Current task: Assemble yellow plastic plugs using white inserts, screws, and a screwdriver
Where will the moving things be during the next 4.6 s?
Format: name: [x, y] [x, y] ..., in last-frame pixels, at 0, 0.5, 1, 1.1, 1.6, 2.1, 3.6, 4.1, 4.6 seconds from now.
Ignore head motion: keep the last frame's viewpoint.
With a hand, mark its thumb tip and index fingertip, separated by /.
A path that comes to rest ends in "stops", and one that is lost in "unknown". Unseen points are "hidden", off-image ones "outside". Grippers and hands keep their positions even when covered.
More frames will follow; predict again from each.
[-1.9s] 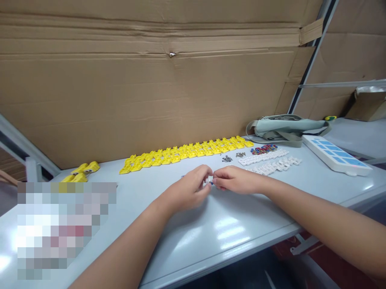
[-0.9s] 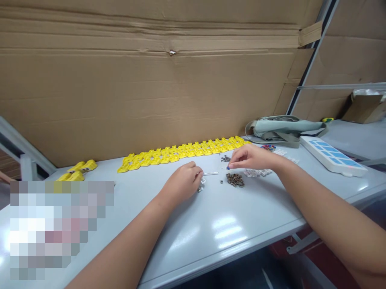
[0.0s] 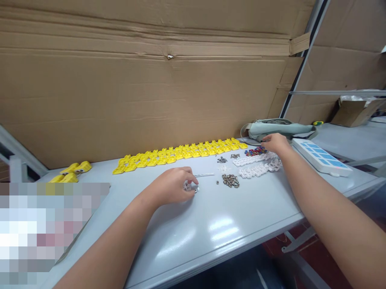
white plastic insert: [192, 186] [191, 188] [189, 187] [189, 187] [187, 186] [199, 173] [200, 170] [200, 170] [205, 172]
left hand: [192, 191]/[198, 189] [195, 190]/[196, 194] [218, 189]/[222, 186] [209, 185]/[214, 183] [189, 192]/[188, 193] [201, 181]/[203, 172] [195, 169]/[199, 167] [196, 169]/[199, 166] [202, 176]/[201, 178]
right hand: [261, 145]/[261, 142] [225, 164]/[222, 164] [224, 173]/[218, 176] [223, 172]/[217, 175] [205, 192]/[199, 198] [209, 175]/[206, 170] [206, 174]/[203, 171] [206, 173]/[203, 170] [208, 180]/[201, 170]

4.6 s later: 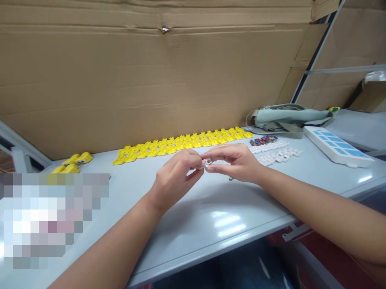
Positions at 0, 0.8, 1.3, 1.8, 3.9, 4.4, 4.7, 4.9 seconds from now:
white plastic insert: [206, 163] [208, 167] [232, 127] [252, 127] hidden [299, 144] [300, 147] [300, 147]
left hand: [202, 167]/[201, 169] [204, 169]/[202, 167] [185, 157]/[186, 152] [166, 148]/[161, 145] [159, 149]/[156, 146] stops
right hand: [209, 171]/[201, 160] [212, 175]/[207, 171] [230, 132]/[231, 130] [251, 133]/[252, 133] unknown

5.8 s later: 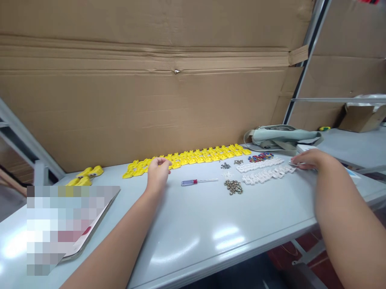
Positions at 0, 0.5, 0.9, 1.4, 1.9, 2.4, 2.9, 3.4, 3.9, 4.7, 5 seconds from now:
purple-handled screwdriver: [197, 181] [197, 181] [197, 181] [197, 181] [184, 181] [214, 149] [205, 167] [205, 172] [202, 169] stops
yellow plug body: [83, 182] [81, 184] [79, 184] [77, 185] [132, 183] [199, 180] [207, 192] stops
yellow plug cover: hidden hidden hidden hidden hidden [199, 179] [207, 190] stops
left hand: [169, 164]/[168, 163] [133, 164]/[130, 164] [92, 186]/[84, 185] [93, 182]/[89, 181] unknown
right hand: [292, 161]/[293, 160] [290, 162]/[292, 162] [287, 153]/[292, 153] [201, 190]/[197, 188] [191, 181]/[189, 185] [213, 148]/[215, 132] [202, 170]/[203, 155] [199, 175]/[210, 168] [202, 156]/[201, 163] [200, 166]/[204, 164] [201, 165]/[196, 169]

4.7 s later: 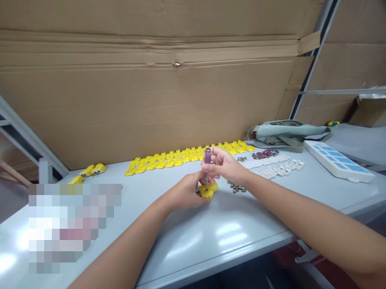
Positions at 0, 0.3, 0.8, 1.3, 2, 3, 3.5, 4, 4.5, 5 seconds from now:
purple-handled screwdriver: [207, 166] [205, 167] [205, 171] [202, 166] [205, 165] [223, 145] [209, 169] [248, 145] [217, 166] [207, 181]
left hand: [209, 200]/[212, 186] [208, 200]/[213, 185] [209, 199]/[213, 186] [210, 200]/[213, 186] [211, 202]/[212, 186] [205, 183]/[205, 189] [200, 167]/[203, 173] [210, 204]/[203, 190] [205, 201]/[202, 191] [206, 198]/[199, 195]
right hand: [203, 164]/[206, 162] [203, 163]/[198, 167] [203, 180]/[205, 178] [203, 171]/[202, 180] [204, 175]/[204, 179] [216, 150]/[212, 154] [205, 170]/[198, 171] [246, 152]/[247, 152] [213, 179]/[211, 173] [207, 195]/[205, 190]

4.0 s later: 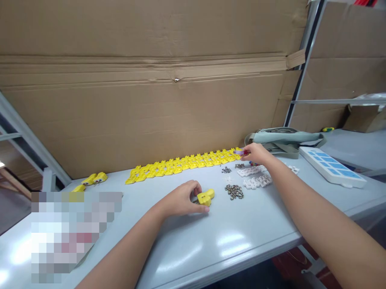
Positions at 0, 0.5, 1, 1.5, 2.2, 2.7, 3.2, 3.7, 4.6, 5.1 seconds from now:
purple-handled screwdriver: [245, 153] [215, 174] [205, 190] [213, 170] [218, 174] [219, 173] [214, 180] [212, 171] [206, 172] [204, 176]
yellow plug cover: [205, 195] [205, 195] [202, 192] [202, 174] [160, 169] [146, 189] [146, 187] stops
left hand: [209, 212]/[202, 198] [204, 208]/[201, 199] [205, 206]/[198, 203] [206, 191]/[200, 178] [166, 172]/[166, 172] [135, 197]/[143, 192] [162, 183]/[159, 179] [210, 205]/[207, 196] [212, 209]/[208, 197] [212, 208]/[206, 197]
right hand: [243, 159]/[244, 159] [211, 187]/[210, 180] [205, 203]/[203, 197] [206, 185]/[203, 171] [203, 180]/[202, 168] [206, 177]/[206, 173] [206, 190]/[209, 187] [210, 159]/[210, 162] [202, 162]/[205, 166] [200, 167]/[203, 168]

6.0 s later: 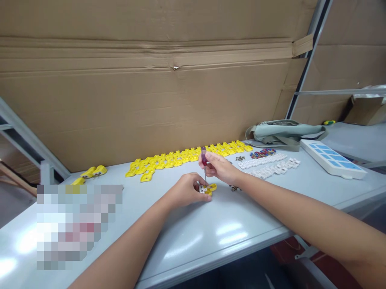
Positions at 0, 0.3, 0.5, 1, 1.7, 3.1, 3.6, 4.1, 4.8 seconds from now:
purple-handled screwdriver: [205, 164] [206, 165] [205, 165] [205, 166] [204, 165] [203, 166] [204, 166] [204, 157] [203, 179]
left hand: [212, 198]/[207, 188] [212, 199]/[208, 188] [212, 199]/[207, 188] [212, 199]/[207, 188] [211, 198]/[207, 189] [201, 199]/[210, 188] [202, 190]/[208, 191] [206, 188]/[206, 190] [205, 183]/[204, 189]
right hand: [205, 153]/[202, 164] [205, 157]/[205, 160] [205, 157]/[206, 162] [204, 162]/[203, 164] [201, 172]/[208, 176] [203, 180]/[201, 179] [205, 179]/[208, 177] [206, 168]/[205, 169] [205, 190]/[206, 186]

